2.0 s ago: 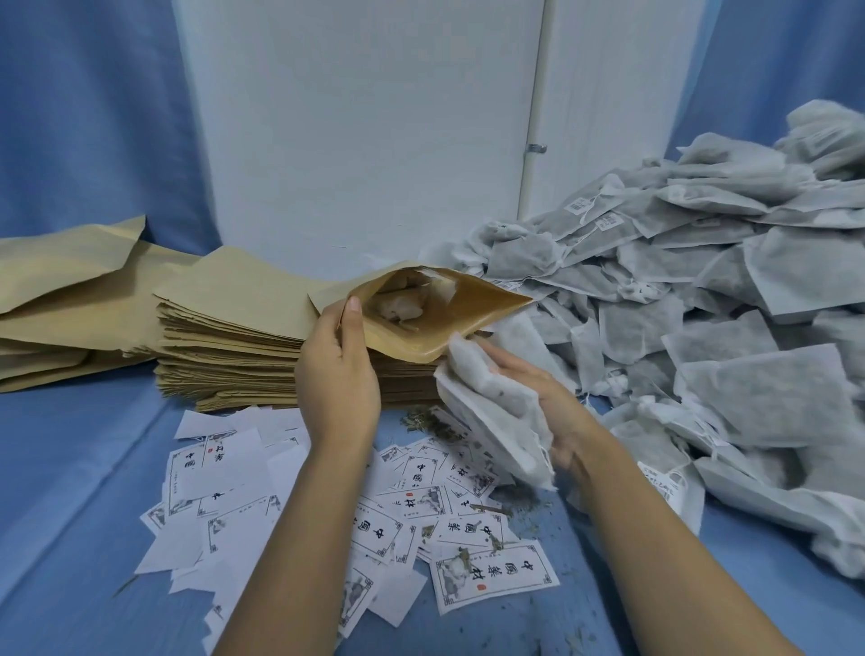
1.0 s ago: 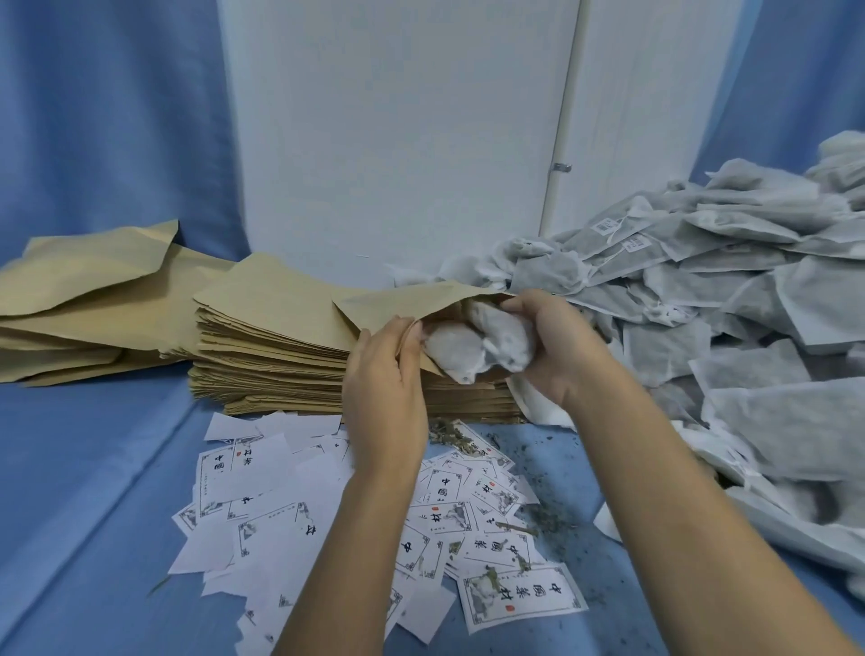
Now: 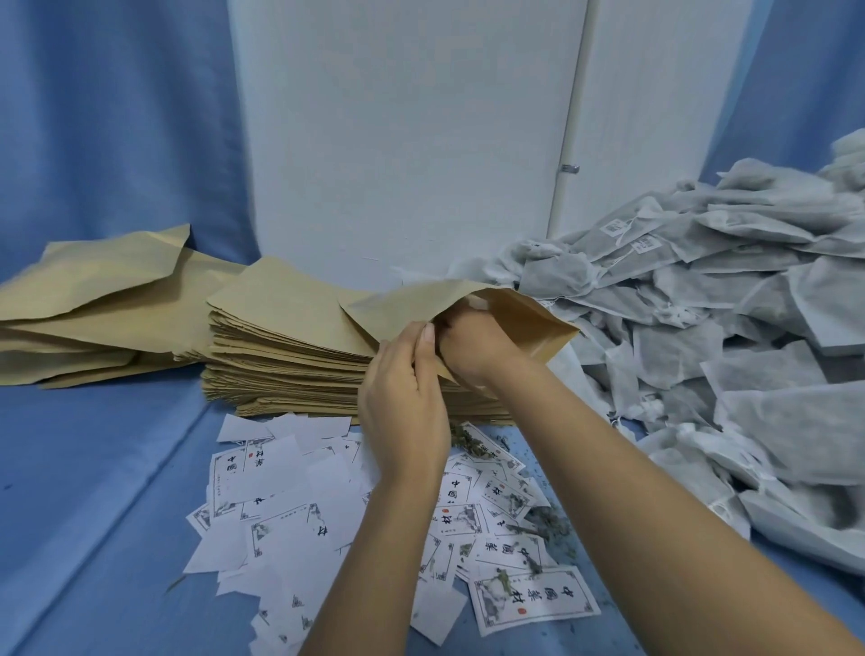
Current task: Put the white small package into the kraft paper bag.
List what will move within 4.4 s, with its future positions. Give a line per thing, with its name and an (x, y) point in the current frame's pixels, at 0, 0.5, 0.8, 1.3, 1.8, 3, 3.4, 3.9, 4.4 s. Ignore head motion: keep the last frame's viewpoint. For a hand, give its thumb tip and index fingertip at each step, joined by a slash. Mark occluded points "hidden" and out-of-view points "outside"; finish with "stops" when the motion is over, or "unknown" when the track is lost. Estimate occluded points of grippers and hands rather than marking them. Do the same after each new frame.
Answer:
kraft paper bag: (446, 311) (470, 324) stops
bunch of white sachets: (574, 379) (574, 379) (563, 376) (561, 387) (596, 394) (602, 388) (590, 400) (576, 391) (590, 381)
right hand: (438, 329)/(433, 331) (567, 382)/(557, 377) (523, 399)/(552, 385) (542, 397)/(569, 395) (582, 406)/(607, 383) (560, 395)/(562, 364) (569, 401)/(562, 370) (555, 402)/(594, 368) (582, 369)/(608, 321)

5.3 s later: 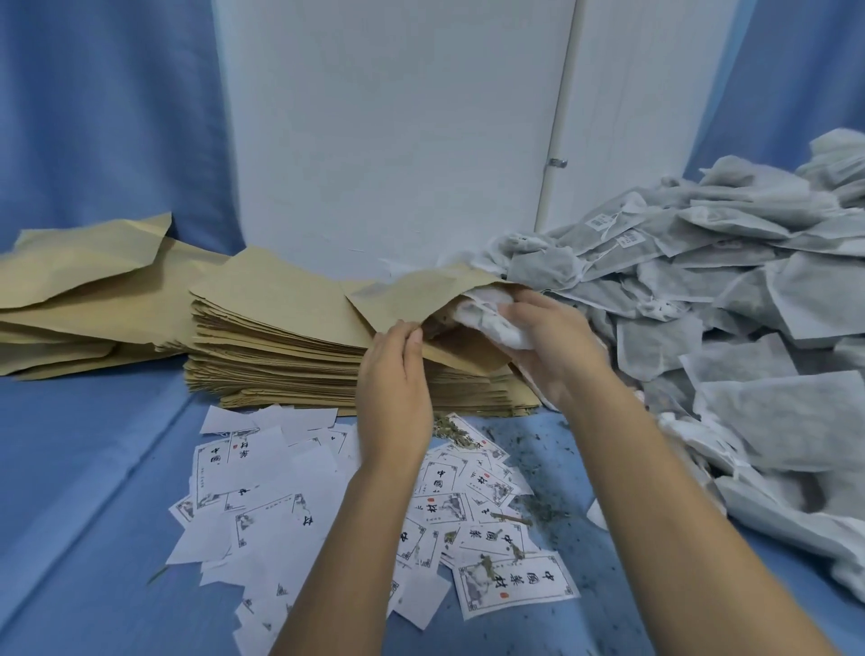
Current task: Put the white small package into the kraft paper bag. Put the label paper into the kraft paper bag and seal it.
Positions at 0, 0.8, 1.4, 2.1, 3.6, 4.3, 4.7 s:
bunch of white sachets: (489, 317) (459, 318) (447, 321) (449, 302) (446, 307) (440, 303) (444, 300)
printed label paper: hidden hidden hidden hidden (419, 461) (421, 384) (447, 334)
left hand: (412, 331)/(423, 325) (412, 323)/(427, 317) (404, 326)/(421, 335) (386, 319)/(390, 298) (370, 328)/(380, 315) (364, 331)/(374, 317) (388, 333)/(397, 335)
right hand: (495, 317)/(491, 307) (501, 293)/(498, 310) (466, 306)/(467, 297) (460, 337)/(448, 340) (397, 477)/(414, 447) (429, 340)/(428, 343) (477, 328)/(458, 313)

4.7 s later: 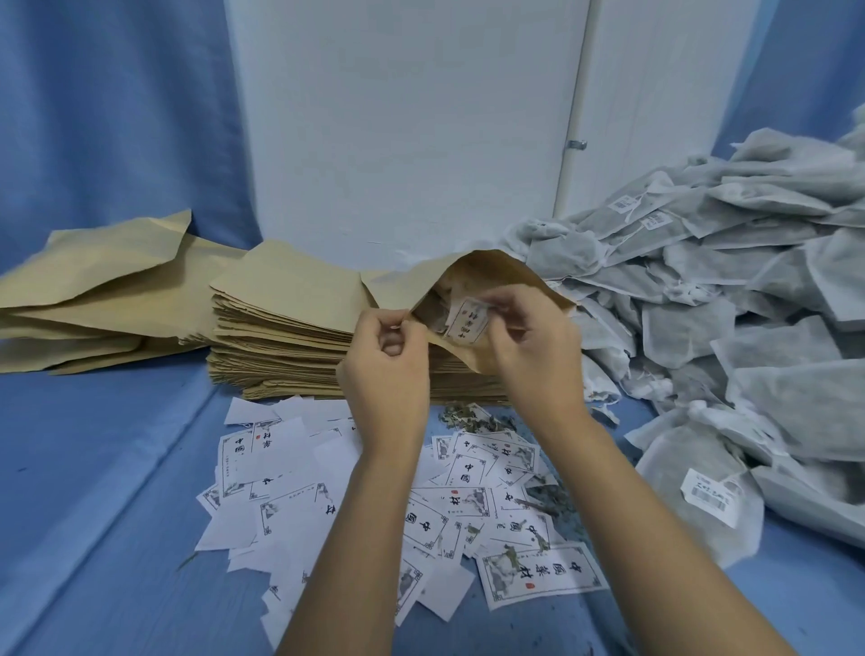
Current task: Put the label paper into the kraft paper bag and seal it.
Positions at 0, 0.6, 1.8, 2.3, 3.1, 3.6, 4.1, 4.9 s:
bunch of white sachets: (462, 287) (477, 299) (486, 299) hidden hidden hidden hidden hidden
printed label paper: (466, 322) (454, 341) hidden hidden hidden hidden hidden hidden
left hand: (406, 322)/(415, 324) (416, 329)/(423, 329) (421, 323)/(419, 340) (461, 355)/(465, 372) (444, 347)/(436, 360) (457, 340)/(458, 366) (457, 349)/(454, 363) (433, 346)/(433, 351)
right hand: (497, 315)/(477, 300) (466, 330)/(456, 333) (415, 329)/(431, 413) (467, 351)/(470, 367) (472, 344)/(474, 361) (470, 340)/(456, 365) (480, 346)/(464, 359) (467, 348)/(466, 365)

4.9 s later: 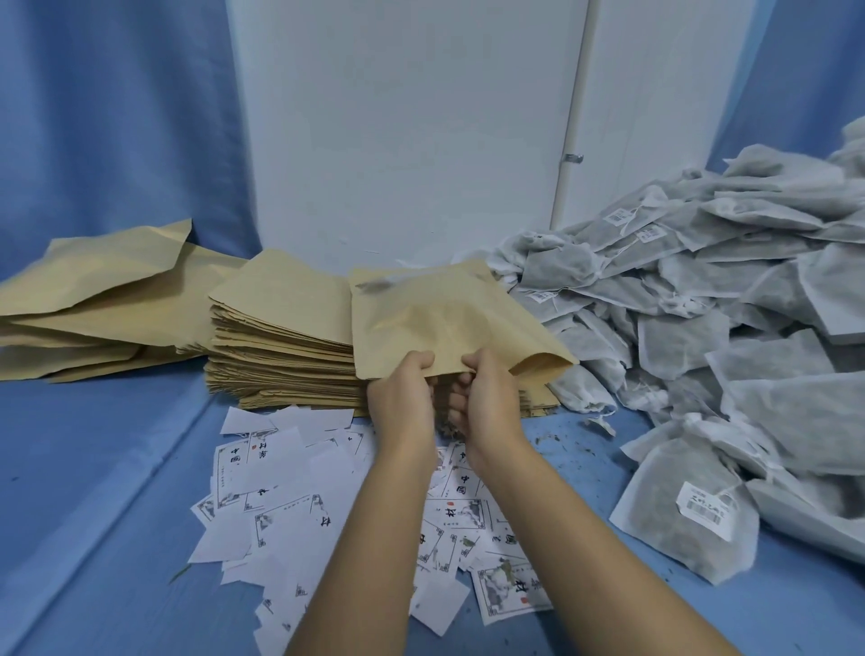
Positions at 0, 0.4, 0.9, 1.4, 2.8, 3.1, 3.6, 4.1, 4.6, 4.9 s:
kraft paper bag: (449, 322) (442, 322) (436, 326) (410, 327) (387, 321) (393, 328) (409, 330) (369, 321) (164, 226) (134, 248)
left hand: (430, 357)/(430, 362) (441, 355)/(447, 364) (442, 358)/(447, 377) (444, 359)/(442, 376) (418, 343)/(426, 377) (373, 355)/(371, 384) (302, 364)/(321, 375) (362, 369)/(321, 335) (162, 272)/(115, 240) (127, 270)/(126, 267)
right hand: (463, 359)/(462, 376) (464, 360)/(466, 378) (454, 360)/(456, 381) (460, 367)/(469, 381) (463, 364)/(458, 380) (482, 371)/(481, 382) (498, 382)/(495, 387) (442, 373)/(435, 366) (248, 280)/(258, 249) (186, 253)/(190, 248)

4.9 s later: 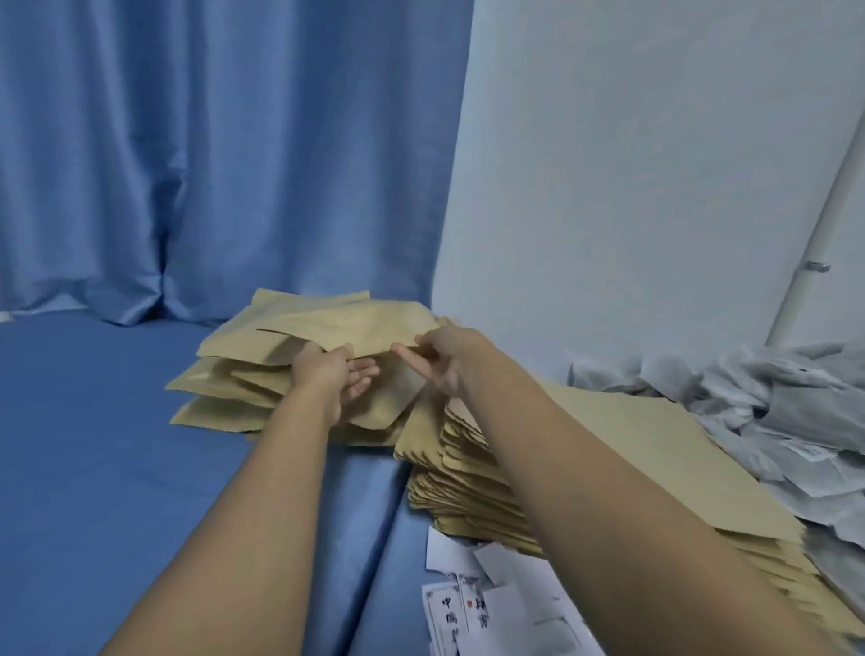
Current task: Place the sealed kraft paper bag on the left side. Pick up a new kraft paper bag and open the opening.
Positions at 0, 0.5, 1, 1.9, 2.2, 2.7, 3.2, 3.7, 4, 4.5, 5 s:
kraft paper bag: (649, 453) (649, 453) (649, 453) (621, 397) (639, 436) (633, 459) (644, 456) (669, 468) (676, 475) (671, 474) (663, 351)
left hand: (348, 349)/(347, 345) (357, 374)/(364, 364) (515, 414)/(534, 400) (583, 448)/(603, 364) (693, 533)/(733, 488) (698, 544)/(697, 499) (713, 538)/(713, 508) (734, 544)/(732, 530) (748, 528)/(730, 513) (613, 542)/(625, 473) (649, 511)/(693, 514)
right hand: (412, 343)/(409, 334) (390, 346)/(393, 322) (579, 480)/(569, 435) (735, 573)/(681, 518) (736, 547)/(734, 511) (729, 569)/(737, 546) (718, 565)/(729, 531) (742, 565)/(800, 581) (742, 572)/(802, 588) (828, 554)/(811, 543) (740, 576)/(680, 478)

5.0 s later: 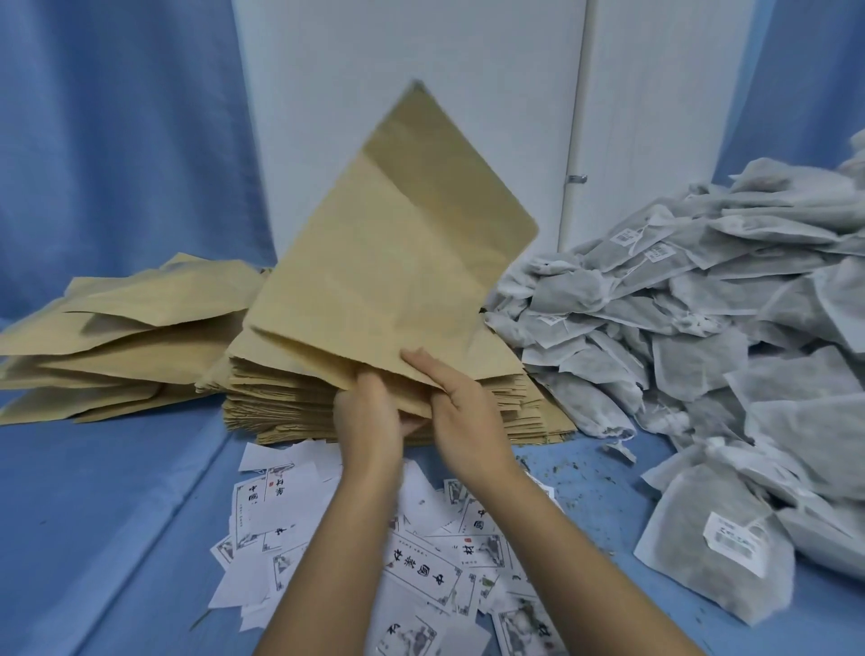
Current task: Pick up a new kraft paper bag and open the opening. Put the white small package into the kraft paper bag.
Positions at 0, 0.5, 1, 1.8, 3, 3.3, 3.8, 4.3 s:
kraft paper bag: (399, 257) (404, 344) (422, 364) (480, 337) (488, 334) (490, 337) (501, 343) (466, 329)
white sachets with barcode tag: (716, 540) (716, 540) (716, 540) (716, 540) (555, 481) (553, 485) (569, 438) (574, 443)
left hand: (374, 373)/(401, 367) (382, 384)/(378, 371) (371, 348)/(341, 306) (432, 333)/(426, 296) (420, 332)/(426, 341) (422, 331)/(429, 340) (440, 338)/(441, 332) (404, 332)/(409, 327)
right hand: (444, 402)/(400, 346) (487, 389)/(453, 338) (496, 388)/(489, 331) (566, 393)/(555, 405) (585, 386)/(569, 395) (544, 462)/(546, 426) (570, 424)/(592, 426) (570, 443)/(576, 410)

